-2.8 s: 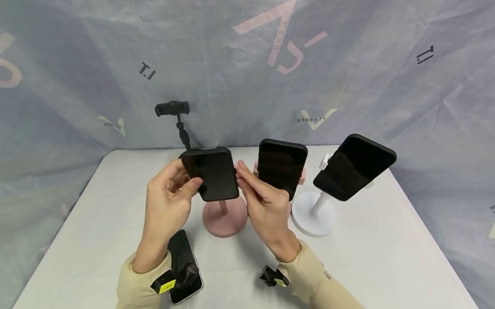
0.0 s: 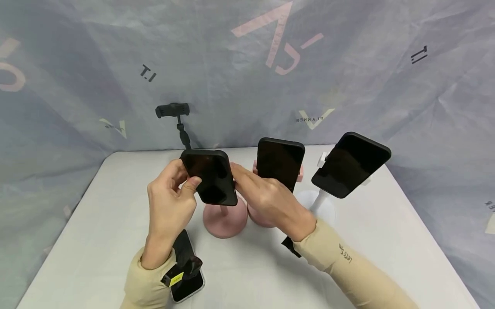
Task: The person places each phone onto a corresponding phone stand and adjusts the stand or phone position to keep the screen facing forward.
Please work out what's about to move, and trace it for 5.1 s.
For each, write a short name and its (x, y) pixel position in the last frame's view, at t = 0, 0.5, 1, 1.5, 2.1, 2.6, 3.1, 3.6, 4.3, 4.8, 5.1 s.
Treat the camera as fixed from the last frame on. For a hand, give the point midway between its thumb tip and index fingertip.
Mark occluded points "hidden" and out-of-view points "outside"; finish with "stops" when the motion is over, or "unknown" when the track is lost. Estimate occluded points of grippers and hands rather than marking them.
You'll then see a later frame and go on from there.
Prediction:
right hand: (232, 176) (225, 178) (236, 181) (237, 181) (234, 185) (231, 185) (224, 187) (226, 186) (230, 172) (235, 171) (239, 179)

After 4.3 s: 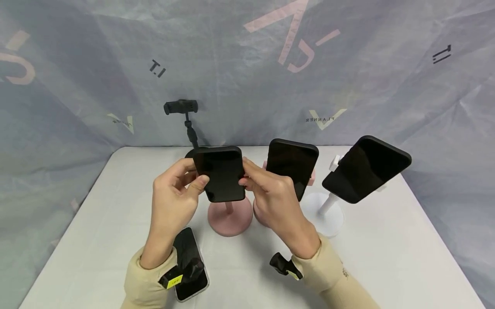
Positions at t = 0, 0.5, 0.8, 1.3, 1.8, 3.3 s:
black phone stand: (192, 133) (192, 133) (192, 133) (192, 133) (192, 133) (186, 145)
left hand: (209, 171) (215, 176) (214, 175) (207, 200) (189, 175) (187, 133)
right hand: (238, 173) (244, 172) (248, 180) (240, 221) (196, 226) (194, 183)

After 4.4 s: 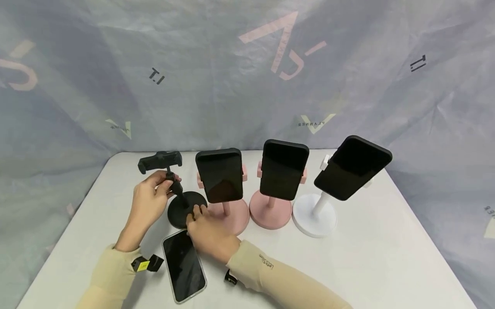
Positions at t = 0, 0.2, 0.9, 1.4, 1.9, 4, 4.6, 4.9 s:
black phone stand: hidden (173, 191) (169, 206) (171, 230) stops
phone in clear case: (184, 266) (184, 266) (184, 266) (184, 266) (177, 285) (173, 242) (145, 219) (144, 203)

